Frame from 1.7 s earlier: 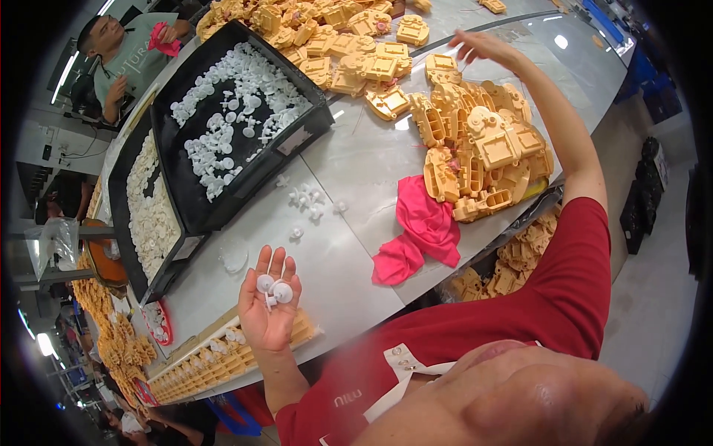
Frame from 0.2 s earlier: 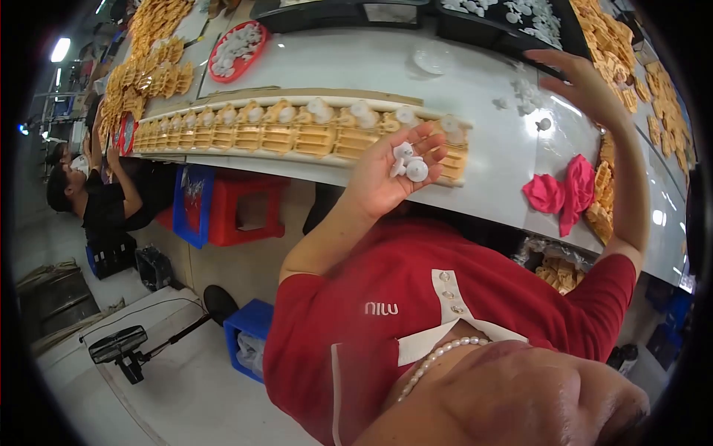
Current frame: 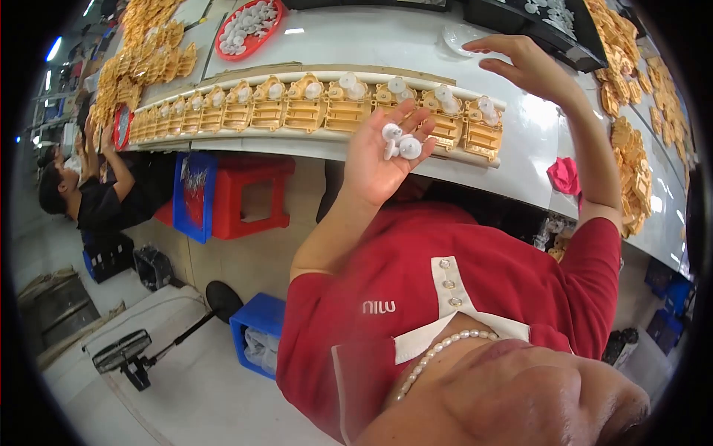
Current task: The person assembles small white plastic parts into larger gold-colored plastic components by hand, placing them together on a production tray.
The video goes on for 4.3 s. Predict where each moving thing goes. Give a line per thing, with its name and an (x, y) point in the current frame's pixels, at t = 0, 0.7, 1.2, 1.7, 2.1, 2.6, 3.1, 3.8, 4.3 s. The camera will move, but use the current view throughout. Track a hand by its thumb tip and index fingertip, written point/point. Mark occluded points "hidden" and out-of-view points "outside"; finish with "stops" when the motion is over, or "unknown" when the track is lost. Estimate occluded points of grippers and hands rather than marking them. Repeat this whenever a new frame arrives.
handful of white plastic gears: (401, 142) (371, 141) (357, 132) (337, 134) (316, 137) (303, 143) (303, 143) (304, 143) hidden
white plastic gear: hidden hidden hidden (335, 105) (314, 92) (306, 80) stops
left hand: (382, 111)/(412, 105) (341, 112)/(374, 102) (333, 108)/(361, 100) (317, 112)/(342, 100) (296, 119)/(320, 103) (285, 127)/(311, 109) unknown
right hand: (488, 62)/(473, 43) (401, 82)/(395, 74) (386, 133)/(365, 126) (362, 111)/(341, 100) (333, 90)/(312, 80) (326, 77)/(305, 76) (322, 78)/(310, 77) (323, 77)/(309, 72) (329, 75)/(308, 74)

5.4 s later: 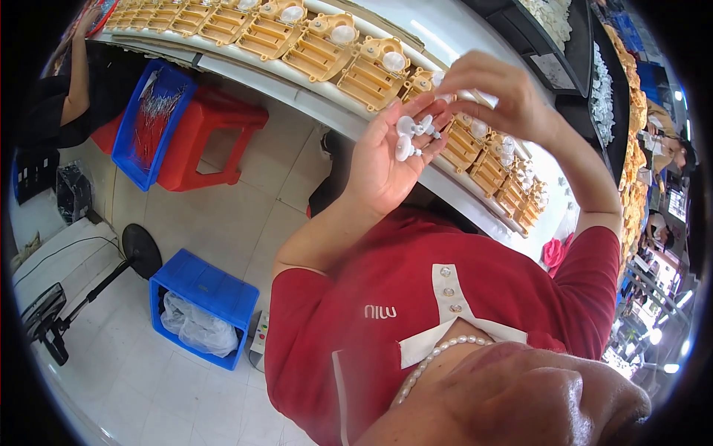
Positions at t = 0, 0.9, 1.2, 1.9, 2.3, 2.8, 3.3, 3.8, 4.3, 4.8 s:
handful of white plastic gears: (412, 135) (378, 127) (377, 131) (377, 131) (377, 131) (379, 129) (367, 119) (382, 119) (363, 120) (338, 112)
white plastic gear: hidden (424, 44) (399, 41) (397, 44) (397, 45) (396, 44) stops
white plastic gear: hidden hidden hidden hidden hidden hidden hidden hidden (383, 67) (354, 11)
left hand: (395, 102)/(432, 98) (368, 93)/(402, 81) (368, 97)/(400, 85) unknown
right hand: (457, 107)/(444, 88) (443, 59)/(419, 38) (415, 49)/(393, 35) (413, 53)/(393, 39) (413, 53)/(394, 38) (410, 54)/(389, 40) (409, 47)/(388, 30) (397, 104)/(381, 95) (404, 78)/(400, 63) (373, 15)/(346, 2)

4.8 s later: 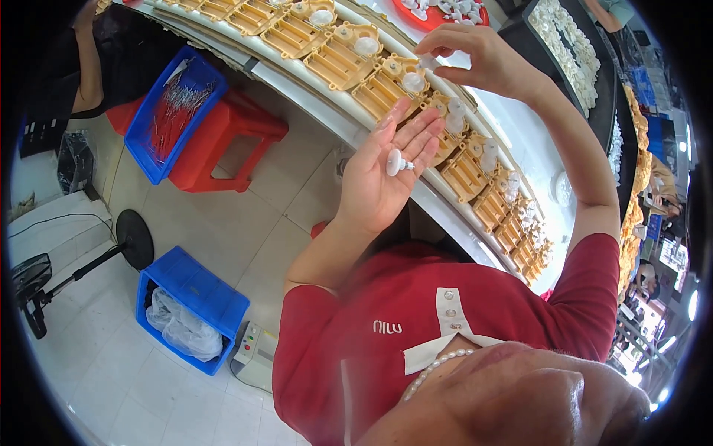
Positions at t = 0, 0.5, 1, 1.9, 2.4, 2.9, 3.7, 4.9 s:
white plastic gear: (428, 61) (417, 68) stops
white plastic gear: hidden hidden hidden (388, 23) (373, 30) (375, 30) (371, 34) (370, 33)
left hand: (382, 118)/(413, 102) (389, 120)/(417, 104) (370, 105)/(417, 94) (351, 99)/(343, 73) (349, 86)/(342, 65) (353, 86)/(346, 67) (358, 82)/(352, 73) (363, 136)/(355, 116)
right hand: (443, 69)/(423, 49) (429, 75)/(412, 58) (429, 92)/(419, 72) (397, 31)/(380, 16) (379, 37)/(362, 21) (383, 42)/(364, 24) (384, 39)/(370, 19) (595, 151)/(597, 145)

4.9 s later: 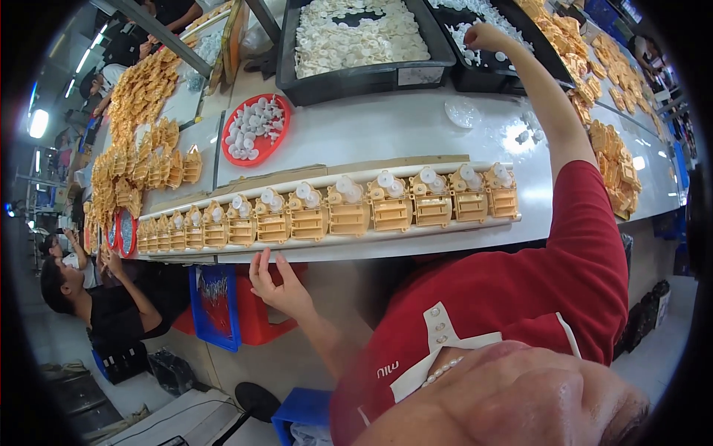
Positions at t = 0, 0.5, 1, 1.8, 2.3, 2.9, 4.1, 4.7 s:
few white plastic gears: hidden hidden (481, 29) (349, 191) (279, 244) (236, 250) (215, 247) (211, 252)
white plastic gear: hidden hidden hidden (346, 169) (257, 228) (215, 195) hidden (210, 213)
white plastic gear: hidden hidden hidden hidden hidden hidden (224, 242) (204, 212)
left hand: (279, 257)/(268, 251) (289, 260)/(274, 254) (294, 254)/(283, 245) (324, 180)/(338, 162) (260, 236)/(259, 221) (219, 251)/(218, 235) (199, 256)/(202, 234) (199, 256)/(200, 237)
right hand: (469, 46)/(465, 39) (458, 60)/(455, 58) (479, 31)/(480, 27) (360, 180)/(336, 173) (267, 229)/(245, 228) (217, 192)/(208, 194) (229, 242)/(217, 237) (208, 212)/(196, 214)

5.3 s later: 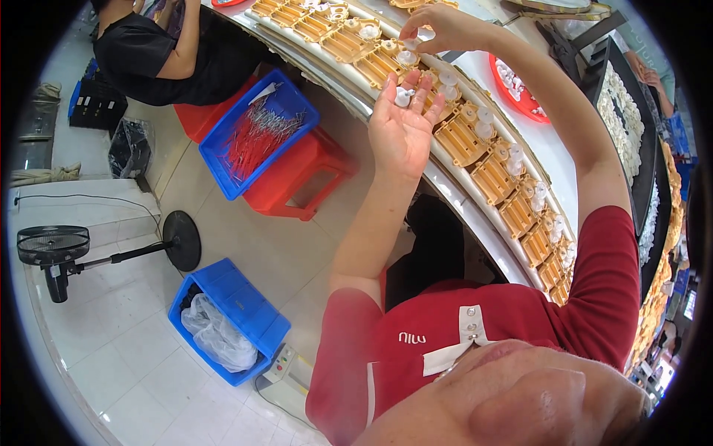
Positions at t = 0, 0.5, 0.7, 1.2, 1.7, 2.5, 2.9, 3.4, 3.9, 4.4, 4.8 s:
white plastic gear: hidden hidden hidden hidden (411, 100) (389, 15) (370, 21) (371, 22) (374, 24) stops
left hand: (388, 80)/(399, 73) (389, 81)/(402, 78) (389, 81)/(402, 78) (376, 81)/(401, 76) (358, 82)/(399, 66) (374, 71)/(351, 54) (363, 54)/(344, 40) (365, 52)/(346, 39) (323, 145)/(289, 129) (554, 273)/(552, 194) (578, 342)/(602, 313)
right hand: (419, 48)/(406, 37) (415, 47)/(402, 34) (414, 43)/(400, 32) (409, 49)/(399, 35) (427, 101)/(408, 92) (401, 20)/(393, 11) (379, 23)/(366, 17) (381, 21)/(372, 13) (624, 151)/(595, 122) (604, 367)/(608, 356) (581, 343)/(585, 346)

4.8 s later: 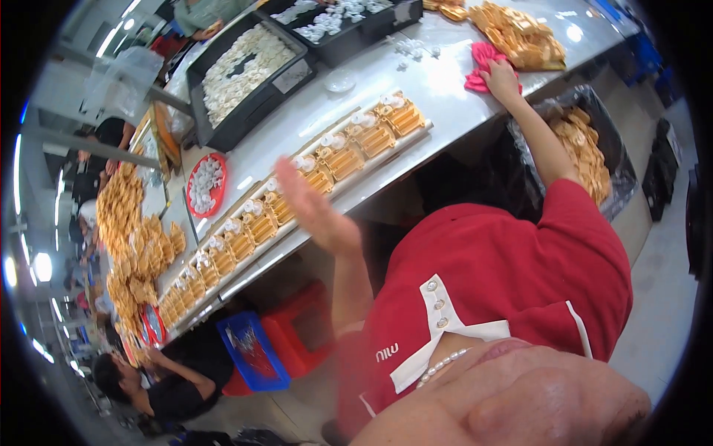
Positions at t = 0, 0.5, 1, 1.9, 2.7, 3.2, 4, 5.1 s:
handful of cream plastic gears: hidden hidden hidden hidden hidden (253, 80) (252, 71) (232, 233)
left hand: (318, 186)/(284, 164) (478, 51)/(471, 45) (475, 87)/(452, 47) (262, 229)/(254, 218) (273, 216)/(265, 204) (233, 104)/(242, 94) (233, 80)/(238, 68) (212, 231)/(212, 225)
right hand: (481, 72)/(488, 64) (492, 63)/(484, 48) (476, 26)/(475, 15) (260, 108)/(259, 103) (260, 106)/(259, 107) (245, 85)/(246, 83) (233, 54)/(230, 57) (214, 219)/(207, 218)

